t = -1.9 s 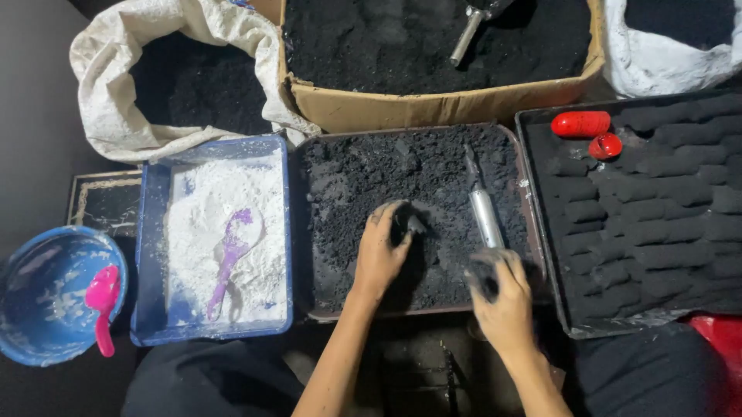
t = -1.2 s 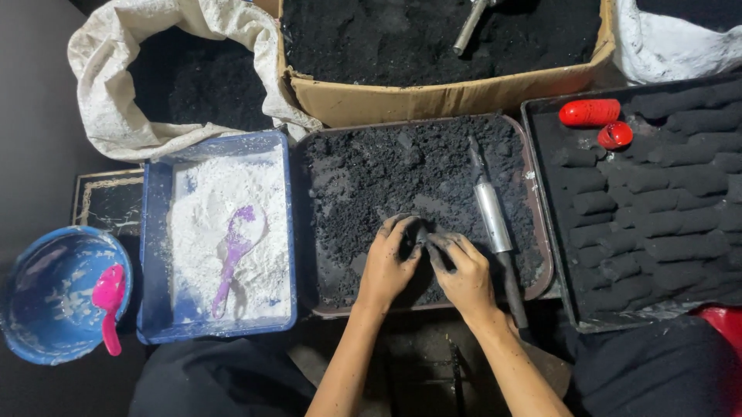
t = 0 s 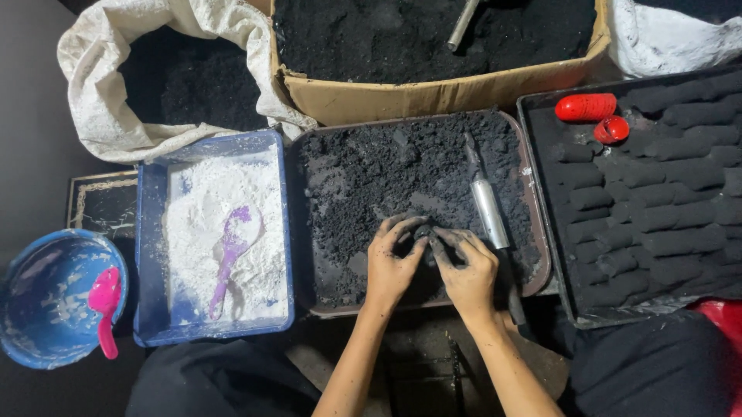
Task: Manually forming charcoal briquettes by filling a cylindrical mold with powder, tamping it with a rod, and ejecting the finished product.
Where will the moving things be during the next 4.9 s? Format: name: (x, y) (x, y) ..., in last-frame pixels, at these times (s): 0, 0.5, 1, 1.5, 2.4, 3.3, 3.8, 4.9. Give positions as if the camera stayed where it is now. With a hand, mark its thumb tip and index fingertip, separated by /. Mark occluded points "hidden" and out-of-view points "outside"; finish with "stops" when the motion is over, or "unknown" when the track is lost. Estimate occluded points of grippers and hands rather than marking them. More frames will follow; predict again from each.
silver metal tube mold: (489, 212) (489, 212) (489, 212) (489, 212) (489, 212) (489, 212) (489, 212) (414, 236)
dark tamping rod: (502, 251) (502, 251) (502, 251) (502, 251) (502, 251) (502, 251) (509, 257) (429, 279)
short charcoal briquette: (422, 234) (414, 226) (455, 240) (480, 243) hidden hidden hidden hidden
left hand: (427, 235)/(426, 214) (421, 228)/(410, 208) (454, 270)/(452, 208) (466, 279)/(455, 223) (451, 293)/(459, 261) (449, 294)/(457, 262) (366, 300)/(372, 267) (391, 283)/(429, 244)
right hand: (431, 238)/(433, 233) (443, 234)/(448, 221) (449, 261)/(466, 222) (470, 258)/(478, 227) (572, 149)/(606, 129) (576, 153)/(606, 128) (508, 293)/(524, 276) (428, 300)/(432, 301)

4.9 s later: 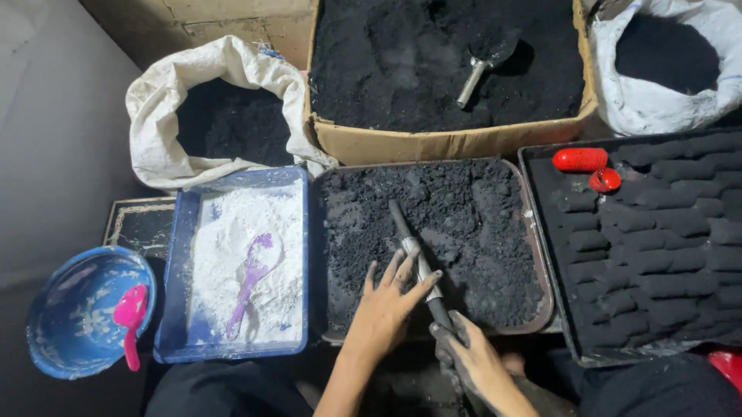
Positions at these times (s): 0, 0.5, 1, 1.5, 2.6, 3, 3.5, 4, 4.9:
silver metal tube mold: (421, 268) (363, 255) (361, 273) (347, 267) (395, 248) (400, 254) (404, 254) (397, 254) (394, 267)
dark tamping rod: (436, 305) (461, 341) (499, 247) (487, 248) stops
left hand: (400, 309)/(437, 272) (362, 271)/(356, 236) (352, 288)/(350, 257) (333, 286)/(323, 251) (390, 269)/(385, 248) (393, 268)/(376, 242) (397, 272)/(386, 245) (397, 274)/(380, 239) (391, 278)/(389, 251)
right hand: (434, 327)/(438, 329) outside/(571, 402) (521, 329)/(540, 302) (369, 316)/(353, 270) (425, 216)/(420, 208) (413, 248)/(425, 217) (401, 227)/(393, 212) (391, 281)/(384, 251) (409, 234)/(430, 194)

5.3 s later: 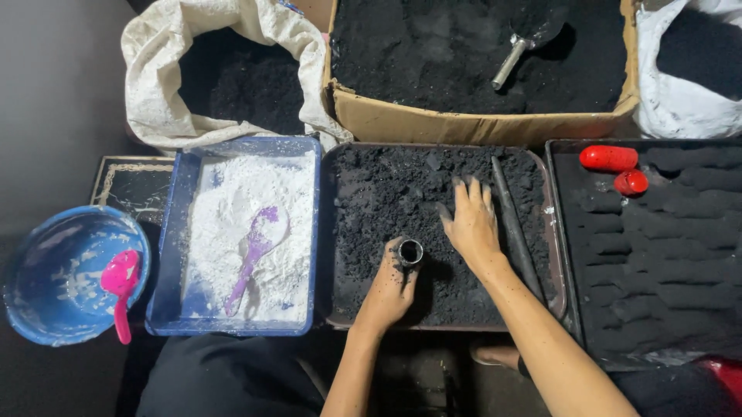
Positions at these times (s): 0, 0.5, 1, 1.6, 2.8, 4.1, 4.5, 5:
right hand: (441, 209)/(457, 181) (453, 251)/(463, 232) (433, 275)/(434, 254) (415, 235)/(407, 226) (414, 318)/(419, 248) (414, 221)/(401, 226) (446, 254)/(442, 239) (457, 310)/(447, 283)

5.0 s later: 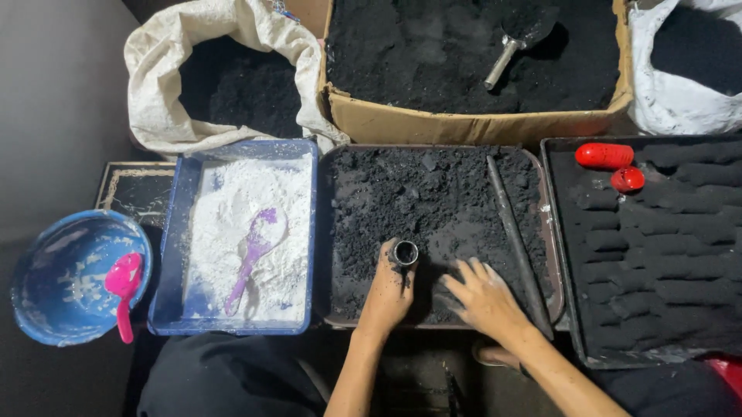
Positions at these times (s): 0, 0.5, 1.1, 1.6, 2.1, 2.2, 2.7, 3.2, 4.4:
right hand: (454, 308)/(444, 281) (437, 233)/(433, 229) (430, 276)/(416, 261) (438, 217)/(436, 197) (447, 252)/(449, 224) (445, 267)/(448, 242) (473, 308)/(467, 283) (431, 240)/(419, 224) (526, 309)/(542, 294)

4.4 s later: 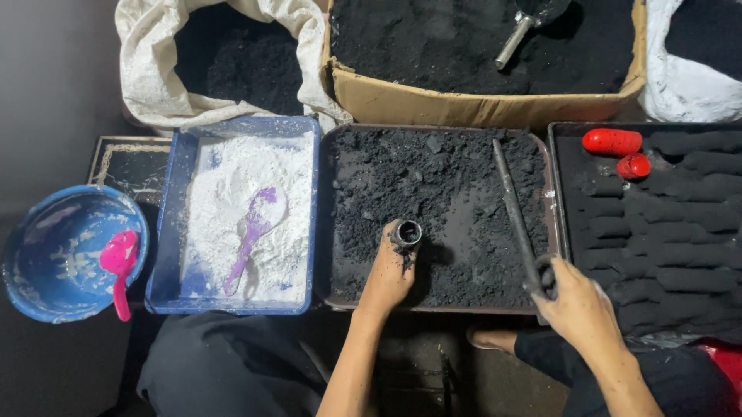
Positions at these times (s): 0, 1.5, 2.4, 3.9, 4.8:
dark tamping rod: (518, 228) (544, 207) (416, 196) (392, 218) (387, 179)
left hand: (410, 247)/(415, 232) (413, 249)/(406, 222) (386, 278)/(382, 222) (428, 237)/(419, 228) (427, 257)/(421, 239)
right hand: (529, 294)/(546, 280) outside/(737, 187) (398, 142)/(409, 156) (389, 198)/(441, 239) (456, 227)/(458, 234)

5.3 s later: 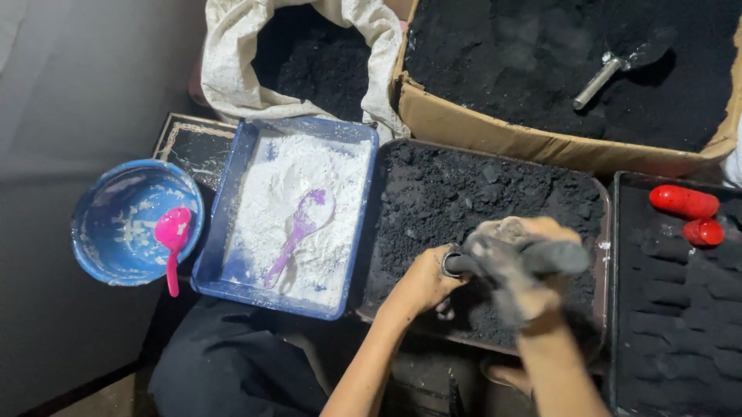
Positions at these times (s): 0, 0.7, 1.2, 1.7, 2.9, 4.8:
silver metal tube mold: (451, 264) (454, 264) (459, 256) (456, 257) (447, 256) (435, 266)
dark tamping rod: (510, 261) (529, 272) (548, 220) (537, 235) (496, 229) hidden
left hand: (470, 282)/(466, 266) (469, 282)/(465, 265) (477, 283)/(470, 267) (474, 278)/(468, 264) (470, 276)/(464, 265) (453, 259)/(431, 247)
right hand: (531, 306)/(524, 292) (524, 296)/(532, 292) (564, 261)/(555, 258) (548, 272)/(553, 266) (476, 159)/(485, 180) unknown

